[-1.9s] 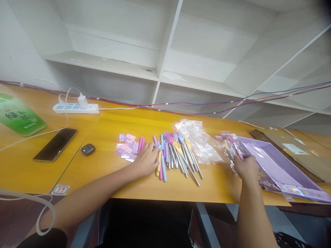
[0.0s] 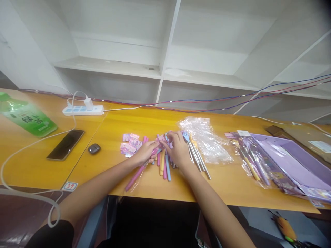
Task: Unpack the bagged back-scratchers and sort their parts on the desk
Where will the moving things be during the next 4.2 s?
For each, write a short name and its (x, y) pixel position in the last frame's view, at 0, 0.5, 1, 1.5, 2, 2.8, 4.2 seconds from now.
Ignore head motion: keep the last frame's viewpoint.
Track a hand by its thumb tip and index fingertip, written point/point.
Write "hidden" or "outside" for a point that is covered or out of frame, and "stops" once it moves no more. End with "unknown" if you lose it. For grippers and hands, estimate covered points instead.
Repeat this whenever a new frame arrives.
pink back-scratcher: (141, 170) (138, 173) (137, 169) (137, 166) (139, 159) (168, 145) (181, 140)
clear plastic bag: (142, 170) (139, 175) (138, 170) (138, 167) (139, 159) (170, 138) (193, 124)
pink paper label: (161, 139) (160, 143) (164, 143) (178, 132) (176, 134) hidden hidden
left hand: (162, 141)/(160, 147) (164, 149)/(161, 154) (162, 147)/(163, 154) (162, 148)/(165, 148) (153, 136)/(156, 145) (153, 136)/(157, 137) (167, 165)/(169, 153)
right hand: (163, 140)/(164, 137) (164, 144)/(163, 145) (173, 138)/(168, 141) (182, 130)/(180, 134) (179, 133)/(178, 134) (166, 140)/(168, 141) (209, 109)/(204, 116)

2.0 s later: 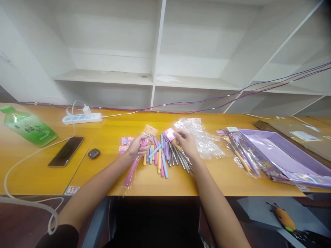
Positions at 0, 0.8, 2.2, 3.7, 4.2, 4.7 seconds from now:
pink back-scratcher: (137, 158) (163, 144) (174, 138) (168, 137) stops
clear plastic bag: (138, 158) (164, 137) (183, 123) hidden (204, 130) (196, 129)
left hand: (149, 137)/(152, 145) (149, 137)/(153, 138) (163, 162)/(165, 152) (163, 150)/(160, 157) (160, 147)/(160, 155) (161, 148)/(160, 155)
right hand: (173, 133)/(172, 134) (161, 140)/(163, 141) (195, 109)/(192, 116) unknown

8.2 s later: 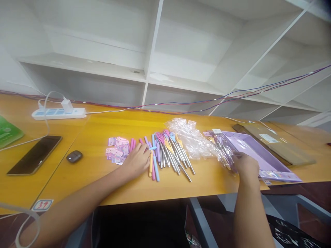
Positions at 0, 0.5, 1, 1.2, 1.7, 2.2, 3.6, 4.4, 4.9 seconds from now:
purple back-scratcher: (226, 149) (226, 148) (239, 129) (251, 114) (134, 169) (128, 167) (139, 153) stops
purple handle grip: hidden hidden hidden (231, 122) (123, 190) (117, 186) hidden hidden hidden
clear plastic bag: (224, 147) (225, 146) (244, 128) (261, 112) (134, 169) (128, 167) (145, 147) stops
pink paper label: (217, 131) (217, 131) (256, 122) (287, 114) (147, 134) (146, 135) (150, 140) stops
left hand: (149, 156)/(150, 156) (149, 156)/(150, 156) (150, 157)/(151, 157) (151, 155)/(154, 153) (143, 138)/(147, 145) (146, 141)/(143, 144) (149, 148)/(151, 145) (150, 151)/(151, 151) (149, 150)/(151, 150)

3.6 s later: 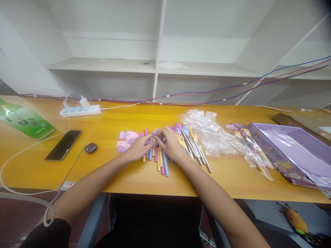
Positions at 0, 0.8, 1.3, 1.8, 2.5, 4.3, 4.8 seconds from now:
purple back-scratcher: (144, 146) (146, 145) (145, 145) (144, 146) (144, 163) (177, 123) (163, 135)
purple handle grip: hidden hidden hidden hidden hidden (164, 139) (156, 147)
clear plastic bag: (150, 141) (152, 141) (151, 141) (149, 142) (146, 164) (207, 90) (247, 48)
left hand: (156, 142)/(159, 138) (157, 144)/(159, 144) (156, 143)/(158, 144) (155, 143)/(156, 144) (162, 171)/(166, 174) (162, 152)/(160, 151) (162, 153)/(157, 157)
right hand: (156, 136)/(157, 137) (167, 131)/(165, 131) (167, 130)/(161, 131) unknown

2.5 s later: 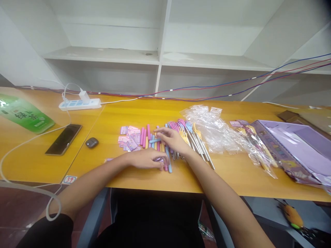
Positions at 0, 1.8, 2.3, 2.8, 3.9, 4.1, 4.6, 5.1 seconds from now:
purple back-scratcher: (147, 160) (187, 117) (171, 130) (175, 129) (188, 152) (200, 164) hidden hidden
purple handle grip: hidden (168, 135) (159, 143) (157, 141) (164, 150) (171, 161) (162, 170) (151, 181)
clear plastic bag: (150, 161) (220, 81) (277, 31) (305, 126) (210, 126) (210, 126) hidden hidden
left hand: (165, 167)/(169, 171) (165, 148)/(164, 147) (166, 149)/(160, 154) (164, 143)/(157, 149) (164, 151)/(159, 153) (172, 165)/(164, 167) outside (152, 183)/(144, 196)
right hand: (156, 134)/(154, 133) (242, 54)/(243, 66) outside/(302, 21) (262, 75)/(260, 76) (175, 138)/(179, 156) (183, 150)/(191, 171) unknown

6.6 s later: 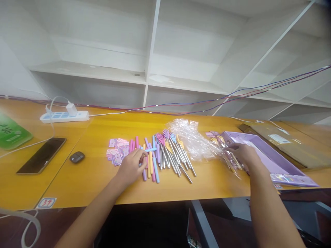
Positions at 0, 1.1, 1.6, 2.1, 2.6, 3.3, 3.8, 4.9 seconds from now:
bagged yellow back-scratcher: (228, 153) (310, 114) (150, 170) (134, 168) (137, 169) (140, 170) (139, 171) (142, 195)
pink paper label: hidden hidden (172, 132) (150, 144) (154, 150) (161, 155) (159, 154) hidden
left hand: (143, 159)/(146, 158) (144, 160)/(148, 160) (147, 155)/(153, 153) (147, 157)/(148, 153) (155, 160)/(158, 156) (157, 165)/(161, 157) (156, 164)/(160, 158) (150, 209)/(152, 199)
right hand: (225, 148)/(228, 149) (272, 124)/(292, 131) (150, 163)/(150, 165) (144, 176)/(149, 185) (158, 154)/(156, 153) (170, 151)/(170, 152) (164, 153)/(162, 153) (152, 143)/(149, 144)

